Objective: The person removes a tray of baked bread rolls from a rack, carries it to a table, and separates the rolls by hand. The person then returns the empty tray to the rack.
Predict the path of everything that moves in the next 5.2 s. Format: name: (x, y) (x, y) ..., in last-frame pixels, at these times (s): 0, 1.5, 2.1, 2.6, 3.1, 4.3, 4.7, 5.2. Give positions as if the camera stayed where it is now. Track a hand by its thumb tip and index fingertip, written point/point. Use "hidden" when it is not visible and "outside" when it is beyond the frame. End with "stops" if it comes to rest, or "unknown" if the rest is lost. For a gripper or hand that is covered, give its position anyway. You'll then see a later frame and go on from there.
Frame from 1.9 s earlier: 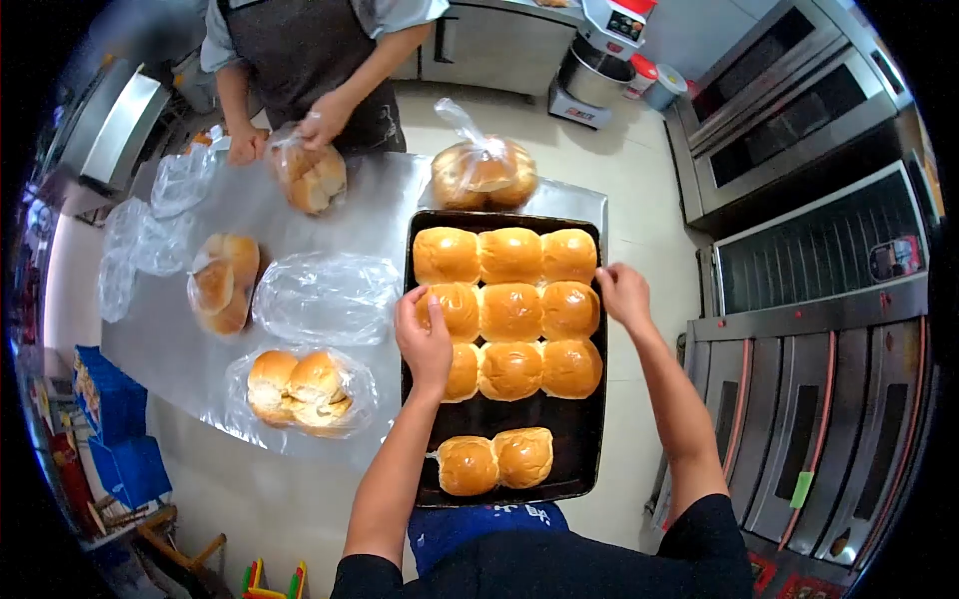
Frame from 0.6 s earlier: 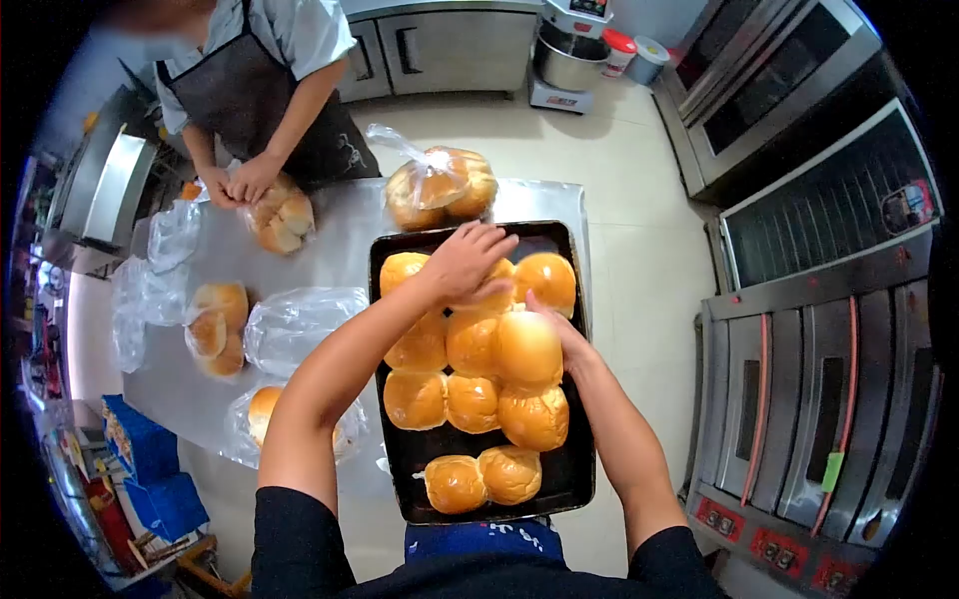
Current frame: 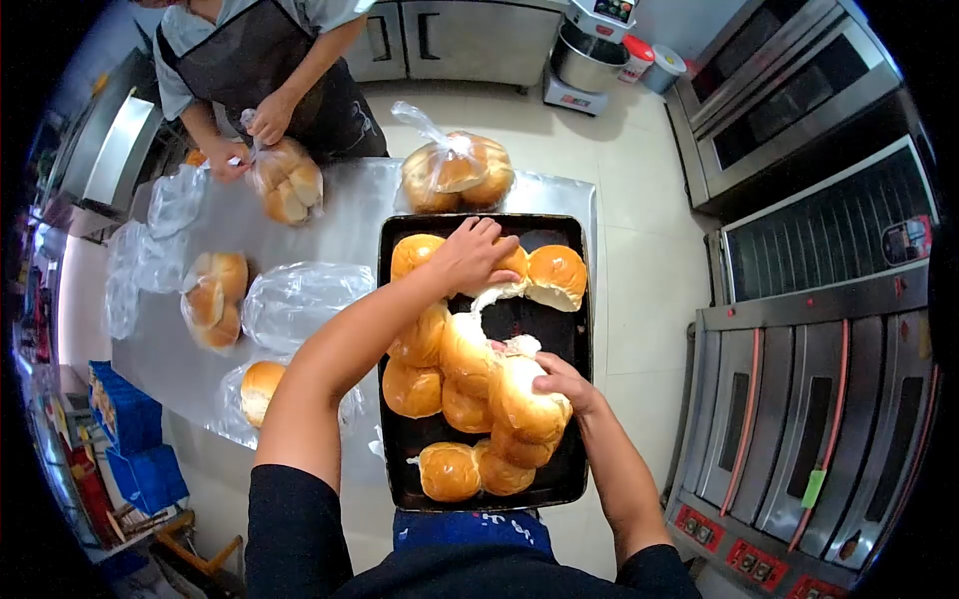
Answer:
cluster of four bread rolls: (445, 367) (434, 451) (391, 463) (252, 499) (405, 500) hidden hidden hidden
pair of bread rolls: (527, 407) (525, 464) (518, 495) (521, 470) hidden (500, 389) stops
left hand: (518, 279)/(513, 242) (383, 483)/(415, 449) (348, 488)/(368, 473) (237, 539)/(247, 508) (395, 574)/(383, 501) unknown
right hand: (539, 375)/(503, 356) (554, 468)/(521, 458) (531, 494)/(488, 481) (548, 465)/(505, 463) (536, 450)/(469, 463) (494, 469)/(497, 467) (431, 500)/(428, 500) (472, 539)/(434, 540)

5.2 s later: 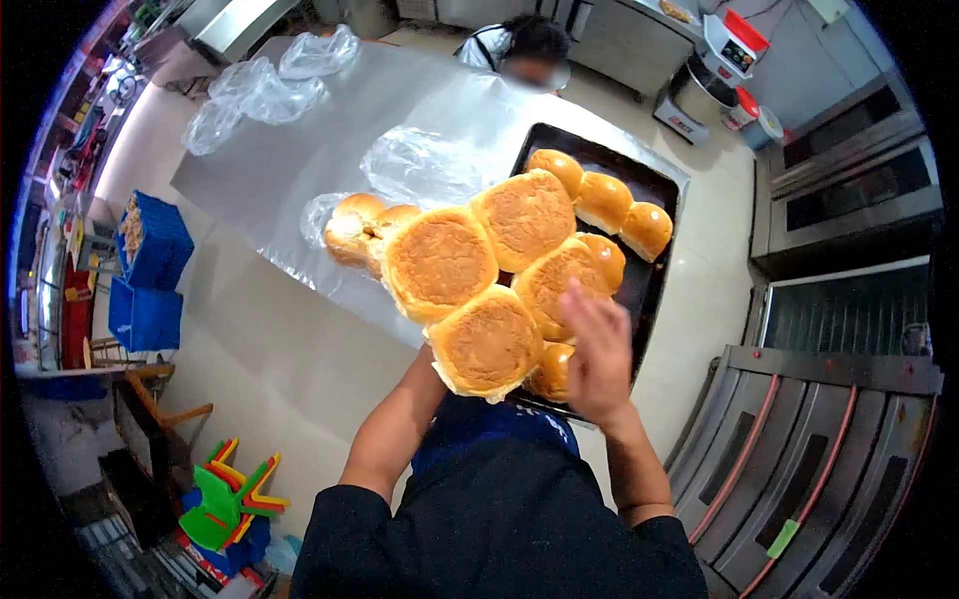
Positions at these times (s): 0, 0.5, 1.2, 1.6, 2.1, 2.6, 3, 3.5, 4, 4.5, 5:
cluster of four bread rolls: hidden hidden (605, 331) (562, 268) (492, 229) (443, 177) (429, 161) stops
pair of bread rolls: (551, 373) (551, 373) (551, 373) (551, 373) (551, 373) (551, 373) (551, 373) (537, 358) (530, 348) (468, 349) (480, 355)
right hand: (581, 348)/(559, 324) (522, 442)/(516, 459) (653, 382)/(617, 303) (629, 328)/(628, 287) (535, 210)/(544, 202) (454, 148)/(469, 157) (455, 175)/(473, 159) (610, 382)/(605, 386) (612, 371)/(611, 374) (575, 310)/(581, 305) (526, 294)/(535, 297)

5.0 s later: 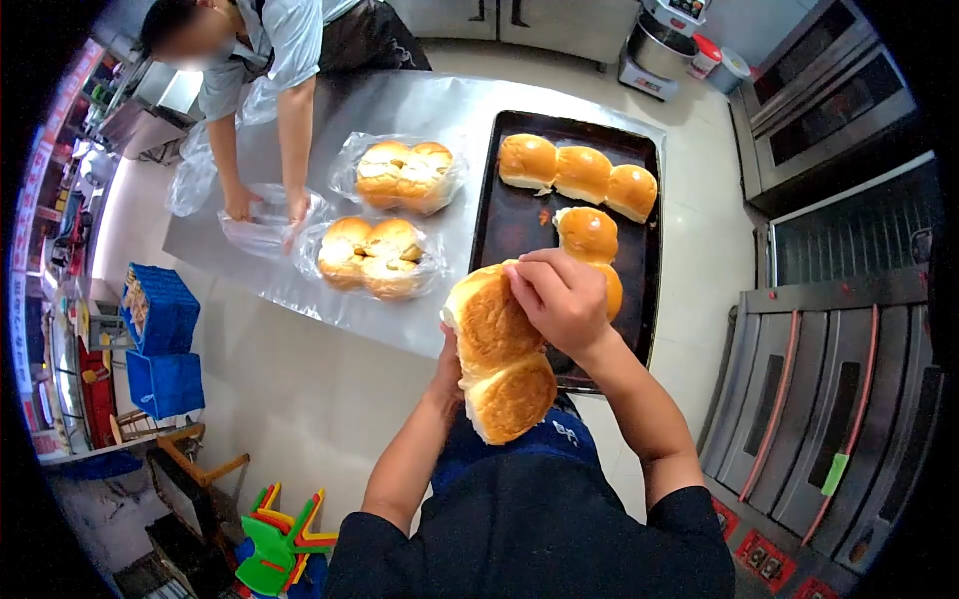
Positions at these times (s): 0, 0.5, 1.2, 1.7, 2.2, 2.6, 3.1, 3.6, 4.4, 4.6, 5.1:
pair of bread rolls: (489, 348) (502, 352) (419, 327) (460, 316) (424, 329) (431, 338) (452, 330) (466, 324) (319, 251) (255, 213) (260, 231)
pair of bread rolls: (592, 255) (592, 255) (592, 255) (592, 255) (587, 255) (616, 259) (638, 277) (643, 278) (369, 212) (283, 177) (274, 206)
right hand: (513, 273)/(522, 274) (536, 266)/(550, 272) (569, 284)/(601, 255) (524, 320)/(530, 321) (561, 289)/(608, 247) (659, 278)/(640, 257) (674, 302)/(638, 275) (673, 306)/(636, 276) (364, 233)/(374, 185) (285, 180)/(290, 161) (278, 201)/(282, 193)

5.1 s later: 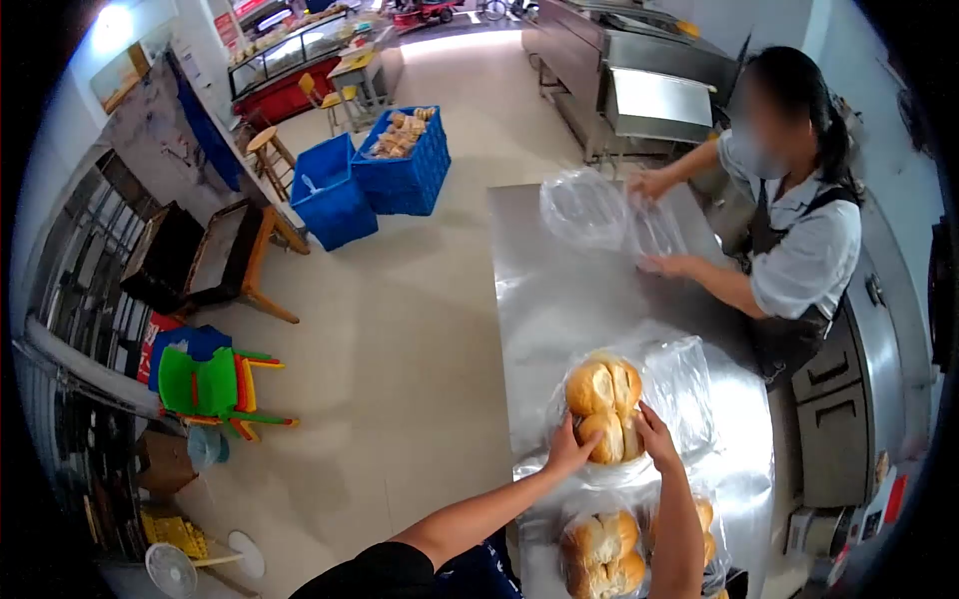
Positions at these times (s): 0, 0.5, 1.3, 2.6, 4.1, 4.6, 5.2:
golden bread roll: outside outside outside hidden (669, 556) (716, 598) (646, 534)
left hand: (602, 431)/(570, 406) (593, 465)/(581, 440) outside unknown
right hand: (635, 419)/(640, 403) (690, 546)/(695, 537) outside outside outside outside outside

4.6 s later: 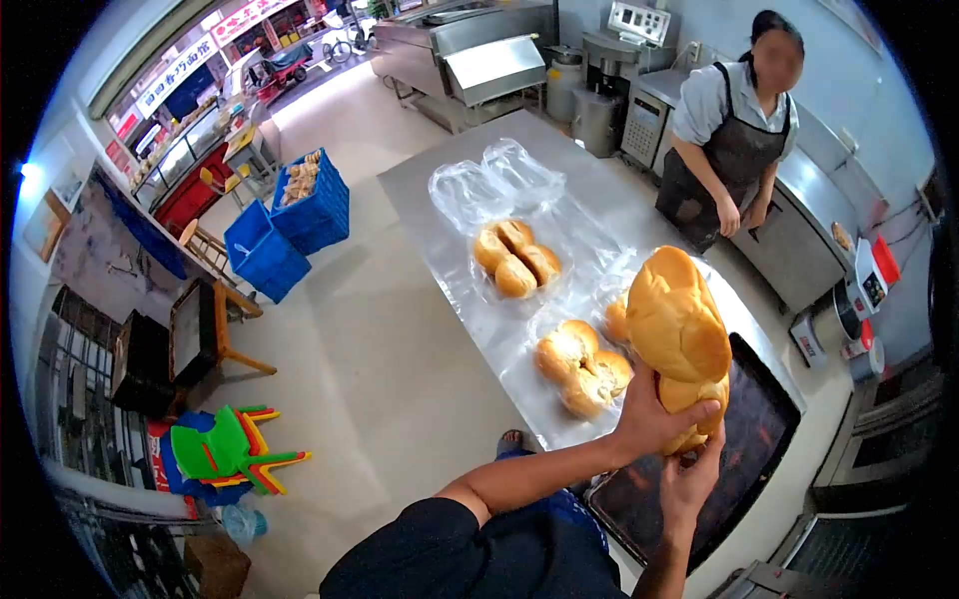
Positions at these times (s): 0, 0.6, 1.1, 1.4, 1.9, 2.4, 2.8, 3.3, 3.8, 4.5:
golden bread roll: (677, 314) (574, 270) (610, 308) (550, 305) (511, 360) (472, 261) (485, 245) (424, 239) (501, 283) (506, 292)
golden bread roll: (692, 395) (642, 333) (688, 381) (634, 369) (579, 390) (512, 285) (505, 276) (488, 270) (548, 289) (652, 295)
golden bread roll: (686, 434) (668, 401) (684, 431) (658, 435) (604, 429) (554, 354) (526, 346) (596, 360) stops
left hand: (710, 401)/(677, 343) (618, 320)/(603, 289) (675, 384)/(619, 324) (567, 375)/(583, 334) (498, 383)/(518, 368) (460, 279)/(499, 282) (465, 258)/(505, 271) (434, 267)/(459, 265) (481, 301)/(501, 290) (466, 294)/(493, 286)
right hand: (678, 448)/(718, 412) (703, 452)/(716, 434) (683, 446)/(716, 413) (627, 472)/(714, 436) (674, 423)/(646, 406) (588, 358)/(606, 341) (512, 340)/(539, 292) (581, 364)/(603, 330) (534, 337)/(550, 286) (646, 312)/(665, 279)

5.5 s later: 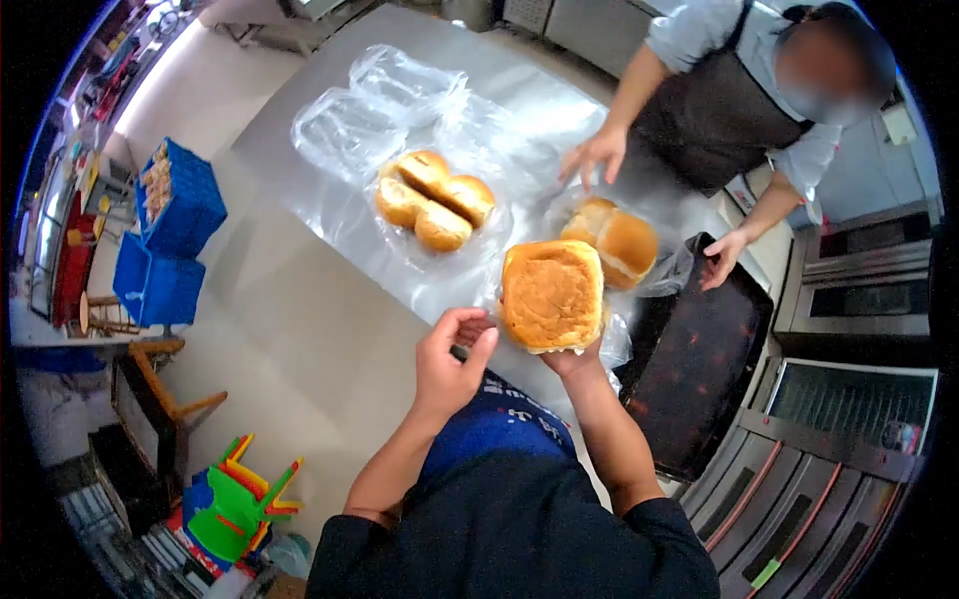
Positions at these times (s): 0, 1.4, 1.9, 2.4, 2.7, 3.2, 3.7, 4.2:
golden bread roll: (551, 295) (411, 308) (430, 194) (405, 204) (405, 204) hidden hidden hidden
left hand: (486, 329)/(483, 317) (360, 350)/(359, 338) (349, 360)/(347, 351) (369, 439)/(347, 425) (393, 524)/(373, 520) outside outside outside
right hand: (594, 285)/(547, 263) (447, 289)/(411, 283) (417, 207)/(445, 159) (360, 351)/(354, 331) outside outside outside outside

